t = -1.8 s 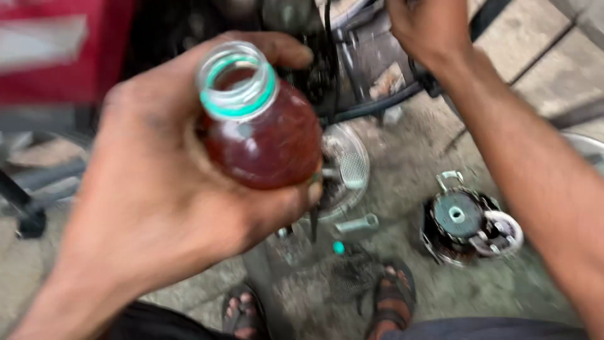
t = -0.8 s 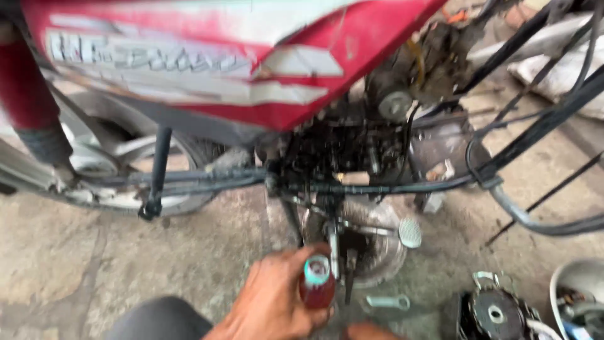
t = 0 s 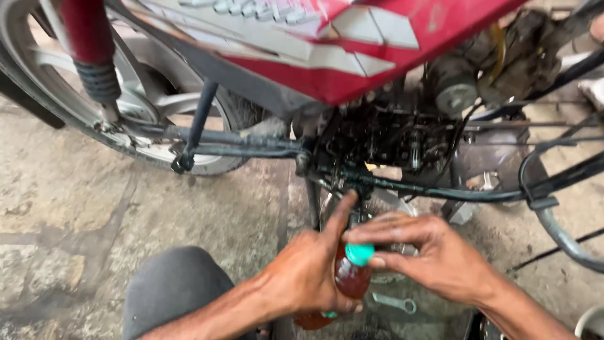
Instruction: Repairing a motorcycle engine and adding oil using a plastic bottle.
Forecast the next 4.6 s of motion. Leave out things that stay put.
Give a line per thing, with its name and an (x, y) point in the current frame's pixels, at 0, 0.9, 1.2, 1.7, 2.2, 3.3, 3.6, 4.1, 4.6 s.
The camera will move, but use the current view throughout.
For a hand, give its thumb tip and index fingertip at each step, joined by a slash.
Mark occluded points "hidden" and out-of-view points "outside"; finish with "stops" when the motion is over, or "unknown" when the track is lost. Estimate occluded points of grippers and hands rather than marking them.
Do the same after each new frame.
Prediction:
plastic bottle of amber liquid: (342, 283) (368, 290) (371, 297) (359, 279) (360, 265) (342, 266) (336, 267) (333, 272) (343, 275)
teal bottle cap: (359, 251) (387, 261) (396, 267) (414, 278) (391, 247) (356, 264) (357, 265) (354, 265) (366, 259)
yellow fuel hose: (499, 45) (499, 45) (499, 45) (499, 45) (499, 45) outside outside (560, 2) (562, 1)
left hand: (354, 307)/(343, 193) (374, 306)/(371, 190) (383, 307)/(401, 254) (360, 266)/(371, 213) (376, 263)/(370, 198) (329, 241)/(344, 230) (329, 244)/(343, 232) (344, 269)/(340, 223) (363, 276)/(352, 213)
right hand: (370, 269)/(350, 241) (386, 288)/(385, 253) (400, 289)/(407, 284) (382, 259)/(407, 268) (441, 167)/(442, 177) (562, 27)/(571, 11) (562, 26)/(566, 11) (572, 31)/(566, 17) (578, 30)/(564, 17)

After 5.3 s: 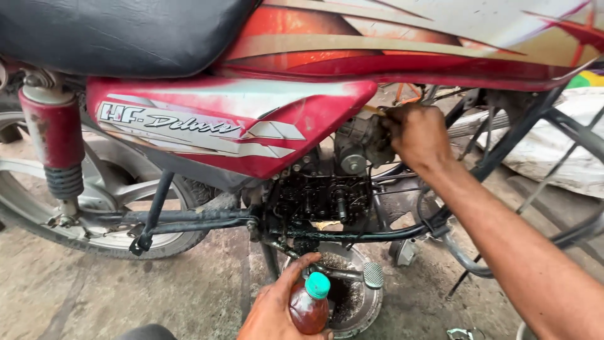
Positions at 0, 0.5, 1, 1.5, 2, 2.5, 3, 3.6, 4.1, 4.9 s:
plastic bottle of amber liquid: (308, 310) (319, 268) (313, 257) (289, 235) (292, 217) (277, 222) (273, 224) (264, 222) stops
teal bottle cap: (317, 284) (328, 244) (320, 235) (294, 215) (300, 196) (287, 196) (281, 196) (272, 197) stops
dark-handled cleaning brush: hidden hidden (331, 317) (340, 288) (328, 190) (316, 182) (300, 178) (271, 189) (270, 187) (287, 209)
left hand: (328, 331)/(317, 254) (339, 299)/(329, 234) (333, 274)/(325, 224) (304, 248)/(295, 203) (305, 228)/(299, 191) (294, 227)/(284, 202) (288, 227)/(275, 199) (279, 225)/(268, 198) stops
right hand: (392, 121)/(387, 115) (406, 127)/(421, 113) (338, 336)/(333, 309) (342, 303)/(336, 294) (342, 200)/(342, 188) (336, 195)/(337, 184) (325, 195)/(326, 181) (297, 198)/(297, 189) (294, 199)/(296, 191) (304, 220)/(309, 210)

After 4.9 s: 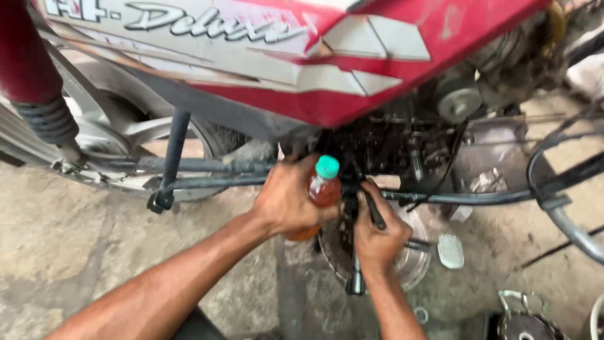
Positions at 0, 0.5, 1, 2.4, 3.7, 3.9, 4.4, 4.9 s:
plastic bottle of amber liquid: (316, 198) (316, 208) (317, 209) (317, 206) (576, 271) outside outside (582, 151)
teal bottle cap: (327, 167) (327, 176) (327, 176) (329, 173) (454, 168) (502, 177) (469, 143) (454, 133)
dark-handled cleaning brush: (368, 203) (378, 206) (384, 202) (374, 212) (368, 272) stops
left hand: (337, 208)/(321, 171) (336, 215)/(322, 175) (335, 218)/(320, 181) (340, 217)/(324, 180) (529, 239)/(487, 211) (416, 227)/(413, 197) (379, 182)/(394, 144) (378, 176)/(392, 136)
right hand: (364, 200)/(371, 188) (376, 196)/(378, 186) (374, 190)/(377, 183) (389, 227)/(366, 204) (544, 283)/(559, 251) (593, 269)/outside (564, 188)/outside (547, 166)/(595, 140)

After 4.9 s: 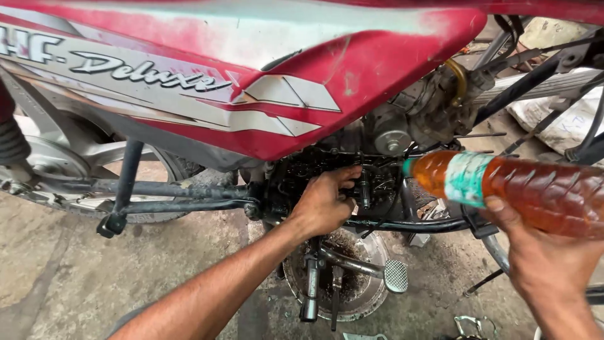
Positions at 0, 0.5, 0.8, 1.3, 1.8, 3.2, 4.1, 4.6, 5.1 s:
plastic bottle of amber liquid: (514, 189) (470, 195) (472, 194) (471, 195) (464, 201) (466, 191) (462, 197) (440, 192) (428, 188)
teal bottle cap: (409, 167) (378, 168) (386, 163) (377, 176) (368, 180) (370, 166) (366, 178) (339, 174) (336, 172)
left hand: (342, 205)/(356, 166) (334, 184)/(340, 162) (332, 202)/(353, 173) (314, 222)/(338, 182) (307, 216)/(338, 186) (363, 161)/(374, 162) (324, 198)/(321, 183) (306, 210)/(314, 189) (296, 229)/(313, 180)
right hand: (487, 202)/(525, 179) (457, 202)/(485, 172) (447, 208)/(467, 179) (455, 213)/(482, 184) (451, 213)/(478, 182) (470, 211)/(476, 189) (451, 202)/(470, 179) (427, 201)/(459, 168) (418, 195)/(443, 169)

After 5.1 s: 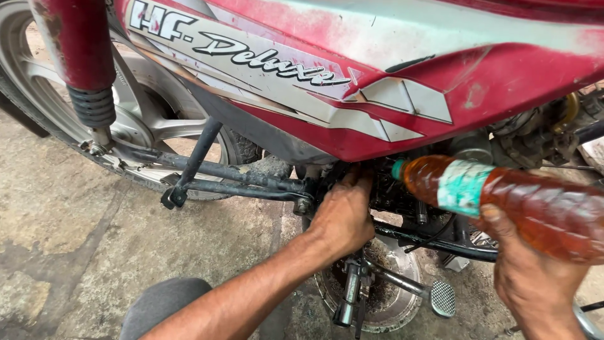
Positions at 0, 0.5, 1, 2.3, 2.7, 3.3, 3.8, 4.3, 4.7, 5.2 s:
plastic bottle of amber liquid: (505, 201) (476, 193) (474, 183) (457, 199) (456, 196) (460, 194) (464, 209) (469, 214) (532, 216) (573, 217)
teal bottle cap: (398, 170) (375, 170) (381, 164) (364, 203) (363, 198) (372, 201) (372, 221) (373, 221) (444, 203) (473, 190)
left hand: (345, 222)/(367, 175) (341, 206)/(352, 173) (344, 206)/(352, 173) (349, 210)/(352, 210) (344, 190)/(353, 199) (342, 205)/(353, 211) (348, 218)/(346, 228) (334, 206)/(346, 207) (351, 217)/(337, 218) (376, 232)/(380, 216)
right hand: (492, 207)/(526, 183) (458, 206)/(493, 178) (463, 195)/(487, 170) (446, 211)/(465, 180) (447, 206)/(466, 181) (458, 205)/(468, 174) (469, 222)/(477, 184) (471, 228)/(489, 183) (559, 237)/(561, 219) (595, 238)/outside

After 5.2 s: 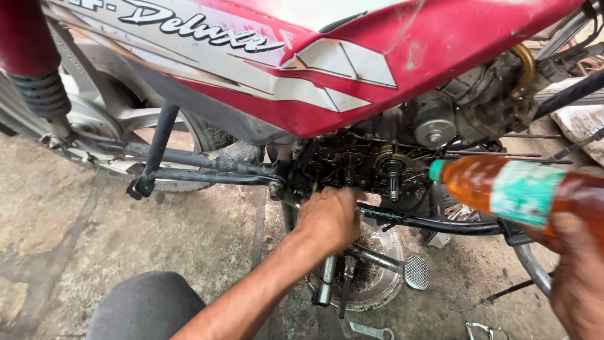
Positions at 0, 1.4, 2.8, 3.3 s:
plastic bottle of amber liquid: (528, 194) (544, 211) (564, 207) (584, 210)
teal bottle cap: (436, 171) (428, 188) (447, 183) (458, 173)
left hand: (344, 218)/(349, 202) (418, 192)/(410, 196) (386, 196)/(402, 193) (393, 184)/(402, 188)
right hand: (548, 212)/(558, 187) (527, 219)/(577, 192) (563, 209)/(597, 188) (586, 221)/outside

